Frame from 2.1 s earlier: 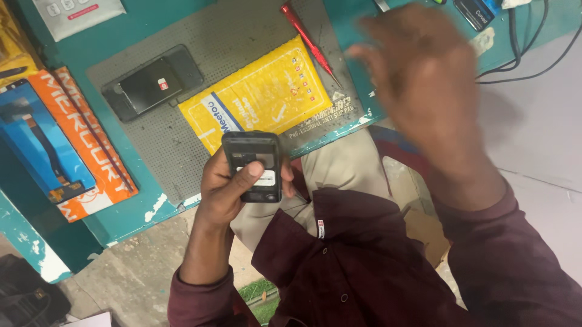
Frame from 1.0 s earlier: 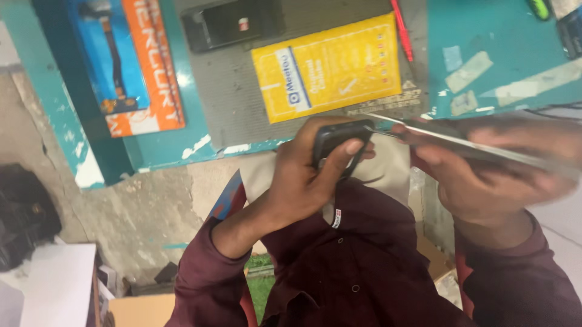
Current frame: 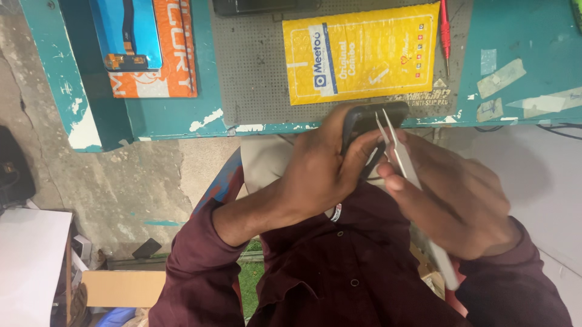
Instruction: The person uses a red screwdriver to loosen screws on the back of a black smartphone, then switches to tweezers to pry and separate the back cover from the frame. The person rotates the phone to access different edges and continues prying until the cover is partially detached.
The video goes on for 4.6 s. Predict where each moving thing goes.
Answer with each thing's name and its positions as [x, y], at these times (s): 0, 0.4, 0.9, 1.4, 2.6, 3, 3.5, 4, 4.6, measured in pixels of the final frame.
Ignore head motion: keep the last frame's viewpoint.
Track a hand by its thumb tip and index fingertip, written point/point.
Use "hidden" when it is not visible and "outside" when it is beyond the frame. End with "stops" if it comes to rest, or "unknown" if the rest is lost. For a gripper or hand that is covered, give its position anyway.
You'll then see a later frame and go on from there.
black phone with white label: [371, 134] [370, 127] [371, 145] [367, 150] [359, 147] [358, 157] [343, 139] [345, 144] [347, 147]
metal tweezers: [416, 193] [464, 197] [495, 154] [485, 124] [476, 132] [459, 109] [463, 180] [463, 206] [456, 196]
left hand: [376, 138]/[374, 115] [378, 140]/[372, 107] [379, 164]/[377, 126] [372, 168]/[369, 137] [357, 162]/[369, 139] [338, 152]/[369, 142] [321, 129]/[362, 129] [318, 147]/[362, 131] [333, 165]/[361, 122]
right hand: [388, 181]/[392, 163] [413, 172]/[423, 159] [427, 162]/[444, 140] [449, 142]/[456, 128] [440, 143]/[450, 131] [422, 128]/[426, 119] [423, 195]/[408, 184] [404, 200]/[430, 206] [425, 197]/[409, 190]

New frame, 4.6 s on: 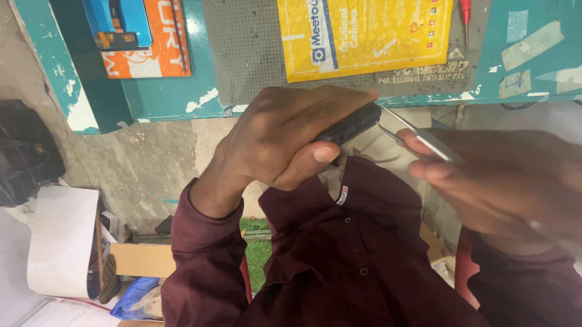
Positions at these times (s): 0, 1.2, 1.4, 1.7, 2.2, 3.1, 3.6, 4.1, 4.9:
black phone with white label: [346, 128] [315, 129] [317, 130] [316, 127] [303, 149] [294, 149] [301, 146] [318, 148] [321, 146]
metal tweezers: [473, 180] [461, 220] [447, 212] [415, 209] [456, 163] [441, 165] [447, 162] [458, 229] [460, 220]
left hand: [328, 148]/[363, 100] [261, 113]/[342, 115] [260, 119]/[341, 115] [273, 159]/[351, 107] [267, 163]/[339, 129] [260, 167]/[338, 132] [259, 161]/[341, 130] [292, 185]/[343, 113] [300, 188]/[343, 112]
right hand: [440, 180]/[423, 172] [391, 267]/[352, 138] [394, 212]/[393, 183] [397, 196]/[412, 191] [452, 174]/[471, 127] [499, 177]/[496, 102] [424, 120]/[413, 147] [400, 184]/[427, 172] [410, 187]/[432, 173]

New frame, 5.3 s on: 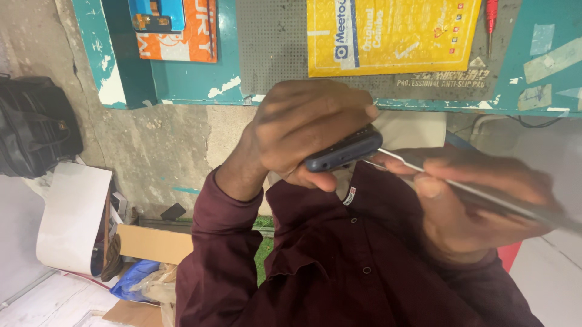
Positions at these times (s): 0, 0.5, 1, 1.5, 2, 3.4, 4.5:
black phone with white label: [344, 151] [347, 141] [337, 122] [325, 89] [332, 91] [488, 72] [427, 95]
metal tweezers: [477, 193] [482, 137] [478, 151] [530, 87] outside stops
left hand: [332, 191]/[362, 117] [320, 173]/[373, 117] [313, 145]/[371, 107] [273, 36]/[350, 76] [268, 67]/[345, 77] [412, 115]/[412, 84] [394, 91]/[402, 67]
right hand: [425, 171]/[462, 155] [454, 136]/[449, 124] [449, 149]/[452, 134] [567, 27]/[563, 24] [380, 153]/[396, 105] [543, 66]/[485, 60] [447, 82]/[441, 70]

